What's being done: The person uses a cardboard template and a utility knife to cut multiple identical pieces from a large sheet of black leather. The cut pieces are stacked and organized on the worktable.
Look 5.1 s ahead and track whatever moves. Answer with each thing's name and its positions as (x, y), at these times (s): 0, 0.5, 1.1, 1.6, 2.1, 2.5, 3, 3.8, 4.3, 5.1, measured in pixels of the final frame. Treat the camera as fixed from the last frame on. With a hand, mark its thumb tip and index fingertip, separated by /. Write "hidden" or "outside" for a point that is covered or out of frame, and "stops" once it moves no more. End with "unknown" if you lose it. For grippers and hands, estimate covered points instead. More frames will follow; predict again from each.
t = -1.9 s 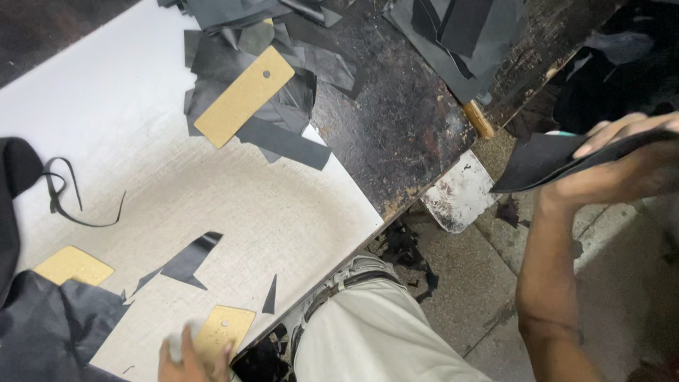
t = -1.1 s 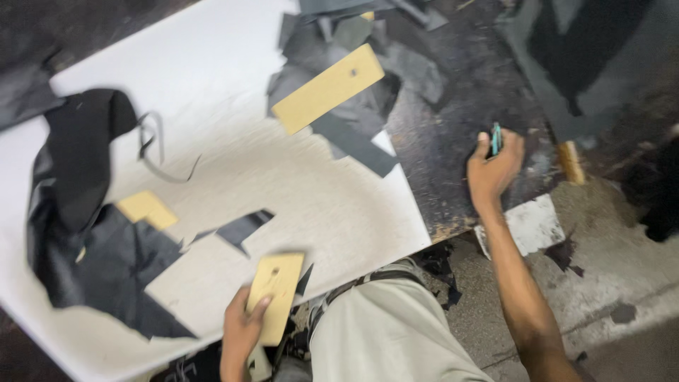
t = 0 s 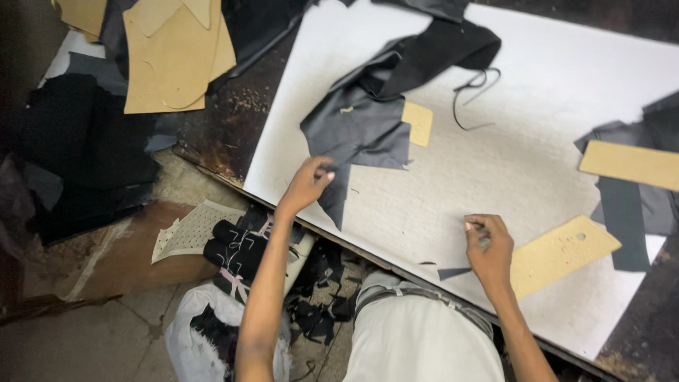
plain cardboard template with hole: (560, 255) (560, 255) (560, 255) (560, 255) (560, 255) (560, 255) (560, 255) (560, 255) outside outside
cardboard template with handwritten marking: (417, 122) (417, 122) (417, 122) (394, 117) (396, 121) (384, 164) (379, 165) (542, 268) (678, 328) outside
large black leather remnant: (361, 117) (385, 114) (258, 198) (217, 135) hidden hidden hidden hidden hidden hidden
thin curled leather strip: (470, 93) (470, 93) (470, 93) (470, 93) (470, 93) (470, 93) (470, 93) (470, 93) (481, 107) hidden
left hand: (334, 177)/(331, 158) (347, 109)/(349, 76) (196, 188)/(198, 176) (237, 161)/(228, 148) unknown
right hand: (468, 225)/(468, 220) (386, 179)/(404, 152) (275, 170)/(252, 152) (396, 137)/(414, 95) (404, 155)/(430, 123) (379, 191)/(401, 180) (378, 191)/(396, 187) (523, 266)/(557, 276) outside (671, 280)/outside

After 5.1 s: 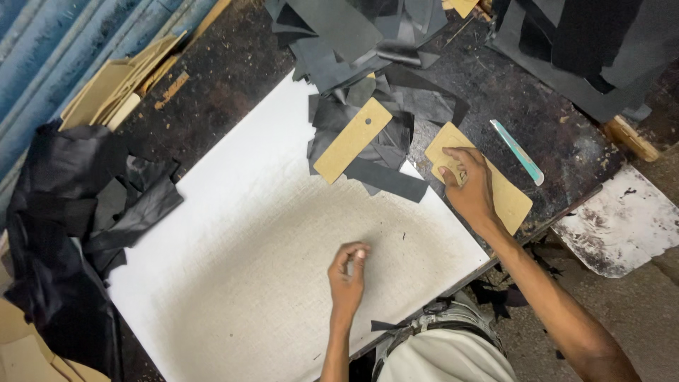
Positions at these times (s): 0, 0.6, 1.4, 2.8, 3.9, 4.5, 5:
large grey leather panels: hidden hidden hidden (189, 309) (159, 235) (259, 214) (261, 228)
pile of small dark grey leather pieces: (355, 37) (366, 0) outside (215, 372) (201, 345) stops
left hand: (364, 250)/(369, 247) (382, 75)/(364, 30) (349, 8)/outside (219, 360)/(231, 350) (255, 369)/(247, 374) (299, 349)/(290, 339) (316, 326)/(304, 316)
right hand: (442, 171)/(444, 151) (398, 36)/(397, 45) (394, 22)/(385, 15) (190, 339)/(171, 325) (163, 222)/(161, 213) (304, 251)/(309, 239) (258, 203)/(251, 184)

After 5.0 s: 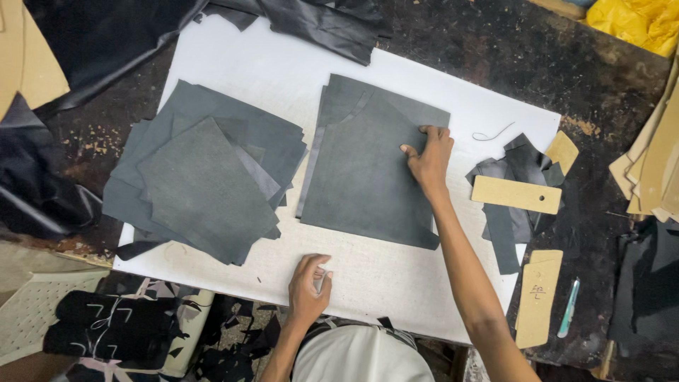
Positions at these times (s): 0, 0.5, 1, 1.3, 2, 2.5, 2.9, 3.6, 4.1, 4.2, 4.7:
large grey leather panels: (377, 161) (374, 154) (378, 179) (364, 209) (394, 164) (401, 180) (406, 193) (398, 183) (394, 172) stops
greenish-grey leather panel: (207, 189) (207, 189) (207, 189) (207, 189) (207, 189) (207, 189) (207, 189) (207, 189) (207, 189) (207, 189) (216, 174)
left hand: (329, 273)/(328, 256) (330, 271)/(329, 258) (318, 285)/(326, 268) (284, 326)/(300, 300) (323, 298)/(312, 287) (329, 302)/(311, 295) (332, 307)/(323, 310) (312, 302)/(306, 298) (214, 243)/(210, 238) (218, 244)/(214, 239) (173, 230)/(169, 226)
right hand: (403, 146)/(423, 130) (401, 136)/(416, 126) (383, 268)/(366, 271) (401, 163)/(405, 153) (456, 78)/(476, 59) (380, 222)/(383, 184) (361, 265)/(350, 233) (365, 264)/(356, 235) (236, 211)/(234, 188) (199, 187)/(195, 157) (215, 197)/(208, 188)

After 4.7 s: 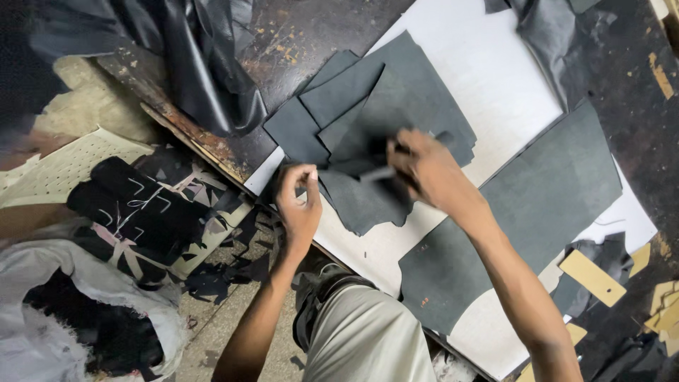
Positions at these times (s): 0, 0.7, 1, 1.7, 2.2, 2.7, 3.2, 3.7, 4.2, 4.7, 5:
greenish-grey leather panel: (387, 143) (479, 339) (512, 351) (454, 134) (406, 112) (446, 110) (490, 212) (530, 304) (494, 279) (544, 311) (544, 311)
blue-grey leather panels: hidden (361, 110) (361, 110) (361, 110) (361, 110) (437, 116) (554, 359) (471, 285) (441, 252) (467, 259) (467, 259)
curved grey leather piece with glossy side: hidden (394, 148) (445, 209) (398, 269) (355, 252) (278, 235) (326, 222) (333, 244) (306, 301) (429, 261) (429, 264)
left hand: (315, 174)/(315, 169) (373, 139)/(361, 115) (400, 224)/(405, 211) (373, 294)/(384, 275) (337, 288)/(343, 271) (284, 264)/(281, 247) (324, 259)/(318, 225) (316, 274)/(308, 240) (289, 321)/(277, 285) (423, 308)/(424, 274) (418, 324)/(416, 292)
right hand: (398, 174)/(397, 163) outside/(516, 343) outside/(578, 363) (511, 162)/(512, 168) (347, 178)/(380, 132) (472, 145)/(471, 142) (584, 381)/(599, 369) (462, 317)/(465, 286) (415, 296)/(423, 263) (447, 300)/(446, 279) (448, 280)/(433, 269)

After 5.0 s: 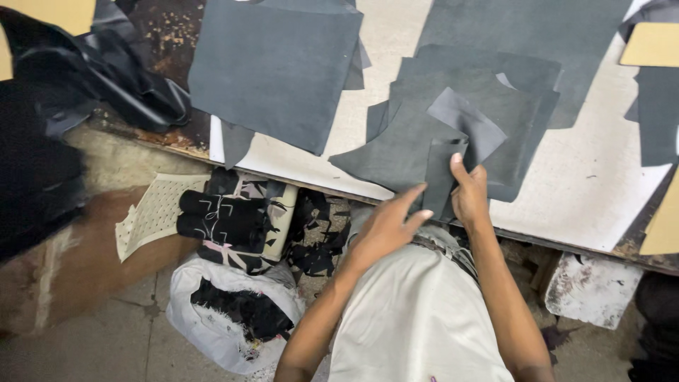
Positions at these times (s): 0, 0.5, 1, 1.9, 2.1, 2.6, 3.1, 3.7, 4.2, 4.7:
curved grey leather piece with glossy side: (435, 149) (442, 144) (435, 129) (410, 99) (431, 123) (475, 134) (465, 130) stops
rectangular blue-grey leather panels: (274, 72) (274, 72) (274, 72) (274, 72) (274, 72) (274, 67) (190, 28) outside (63, 159) (23, 142)
long dark grey leather piece: hidden hidden hidden hidden hidden hidden (297, 47) (287, 52) (277, 53) outside
left hand: (425, 213)/(418, 183) (331, 169)/(328, 153) (324, 157)/(317, 140) (247, 98)/(221, 78) (283, 109)/(266, 90) (334, 100)/(324, 88) (169, 58)/(170, 53) outside (38, 206)/(48, 209) (27, 191)/(40, 187)
right hand: (458, 154)/(445, 152) (432, 171)/(450, 161) (457, 133)/(450, 127) (418, 84)/(423, 81) (412, 140)/(428, 117) (482, 165)/(487, 161) (437, 164)/(451, 147) (350, 65)/(372, 57) (353, 58)/(368, 44) outside

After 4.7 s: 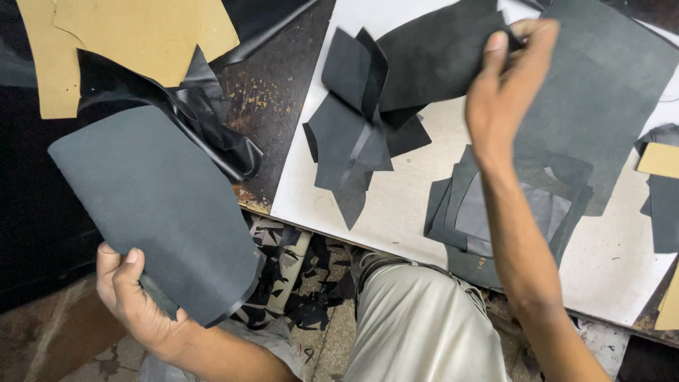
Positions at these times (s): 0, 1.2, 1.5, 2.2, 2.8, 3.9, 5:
pile of small dark grey leather pieces: (355, 127) (355, 127) (355, 127) (355, 127) (357, 130) (354, 148) (363, 134)
rectangular blue-grey leather panels: (159, 210) (518, 206) (518, 192) stops
greenish-grey leather piece with curved edge: hidden (524, 216) (531, 198) stops
long dark grey leather piece: (440, 55) outside outside (521, 224) (514, 223) stops
narrow curved grey leather strip: (345, 95) (345, 95) (345, 95) (345, 95) (356, 102) (385, 204) (385, 204)
small dark grey leather panel: hidden hidden hidden hidden hidden (361, 134) (608, 249)
left hand: (138, 257)/(149, 252) (487, 257)/(487, 230) (411, 253)/(410, 237) (336, 185)/(322, 173) (352, 170)/(359, 162) (336, 170)/(308, 152) (362, 113)/(335, 98)
right hand: (511, 37)/(520, 36) outside outside (496, 221)/(510, 198) (375, 174)/(376, 140) (352, 101)/(355, 80) (618, 231)/(636, 234)

